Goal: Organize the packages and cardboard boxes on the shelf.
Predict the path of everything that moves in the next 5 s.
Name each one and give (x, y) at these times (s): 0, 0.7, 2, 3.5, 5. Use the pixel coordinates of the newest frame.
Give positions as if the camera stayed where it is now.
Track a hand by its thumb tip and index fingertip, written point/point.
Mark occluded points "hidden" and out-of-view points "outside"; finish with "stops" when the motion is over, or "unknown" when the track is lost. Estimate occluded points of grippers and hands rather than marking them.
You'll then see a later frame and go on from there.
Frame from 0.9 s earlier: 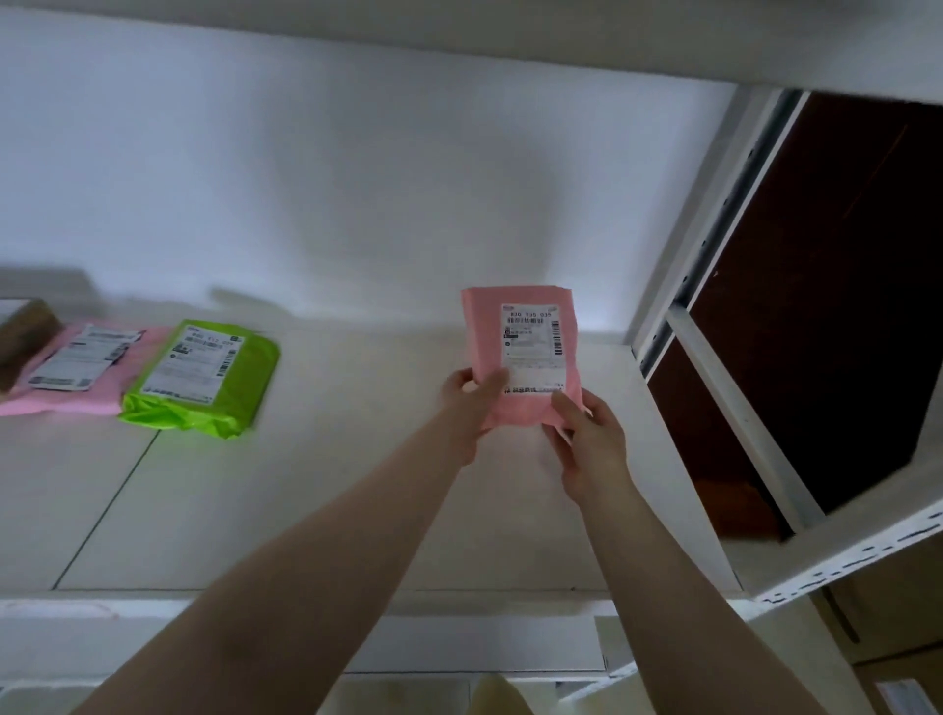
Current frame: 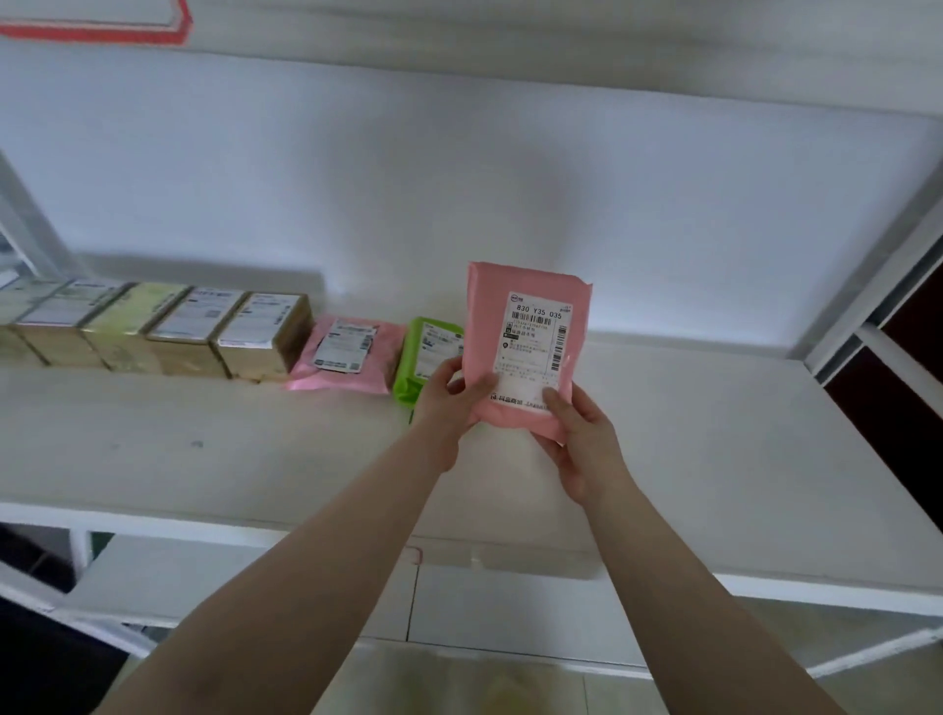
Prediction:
pink mailer bag with white label: (525, 349) (496, 349) (515, 370) (475, 363) (475, 363)
flat pink mailer bag: (348, 355) (348, 355) (349, 350) (375, 357) (375, 357)
cardboard box with white label: (264, 335) (264, 335) (264, 335) (296, 340) (353, 349)
cardboard box with QR label: (197, 329) (197, 329) (197, 329) (197, 329) (258, 337)
cardboard box with yellow tape: (134, 324) (134, 324) (134, 324) (134, 324) (201, 333)
cardboard box with white label: (71, 320) (71, 320) (71, 320) (83, 319) (147, 329)
cardboard box with yellowish label: (18, 315) (18, 315) (18, 315) outside (53, 310)
left hand: (494, 380)/(479, 363) (474, 385)/(462, 362) (386, 348)/(360, 335) (52, 299)/(5, 285) (124, 312)/(79, 302)
right hand: (542, 397)/(539, 375) (519, 397)/(522, 374) (532, 382)/(544, 366) (252, 315)/(278, 325) (302, 335)/(327, 329)

